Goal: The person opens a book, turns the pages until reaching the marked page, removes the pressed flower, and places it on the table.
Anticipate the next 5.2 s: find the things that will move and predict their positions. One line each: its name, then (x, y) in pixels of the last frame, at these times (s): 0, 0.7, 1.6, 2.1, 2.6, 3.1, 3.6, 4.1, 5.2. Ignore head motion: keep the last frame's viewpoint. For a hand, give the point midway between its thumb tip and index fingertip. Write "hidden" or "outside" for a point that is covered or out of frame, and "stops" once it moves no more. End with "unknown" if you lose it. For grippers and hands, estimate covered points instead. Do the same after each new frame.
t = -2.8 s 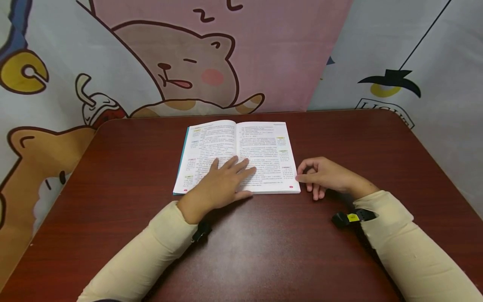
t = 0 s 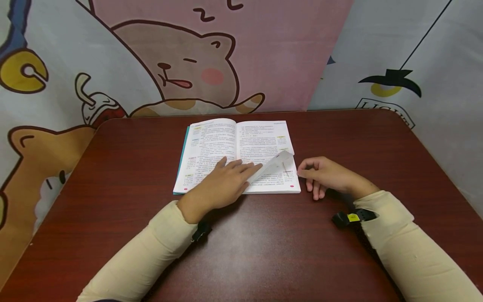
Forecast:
left hand: (261, 175) (262, 168) (259, 166) (256, 170) (257, 173) (255, 171) (253, 169) (251, 168) (247, 169)

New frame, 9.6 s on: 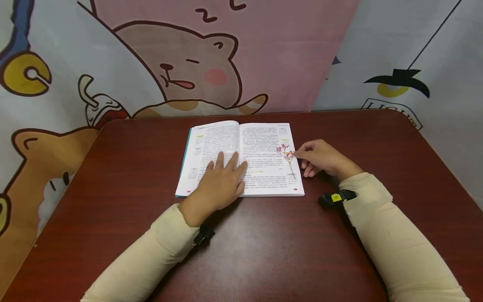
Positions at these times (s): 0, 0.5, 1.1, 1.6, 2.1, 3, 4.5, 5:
pink pressed flower: (288, 157) (289, 156) (292, 150) (304, 150) (306, 153) (308, 157) (305, 151) (305, 151)
right hand: (300, 157) (301, 155) (306, 148) (318, 146) (320, 152) (323, 154) (302, 176) (303, 176)

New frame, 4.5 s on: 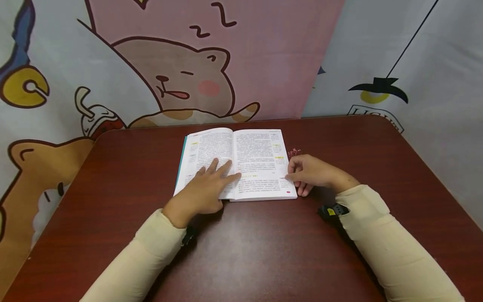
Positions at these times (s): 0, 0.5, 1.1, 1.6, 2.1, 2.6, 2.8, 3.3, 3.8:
paperback book with teal and white cover: (234, 164) (235, 163) (241, 160) (251, 160) (257, 161) (261, 159) (261, 159) stops
left hand: (235, 187) (225, 181) (227, 171) (231, 164) (245, 166) (265, 160) (269, 166) (271, 183) (269, 188)
right hand: (293, 179) (294, 179) (294, 178) (294, 179) (294, 179) (298, 173) (299, 171) (304, 167) (303, 165)

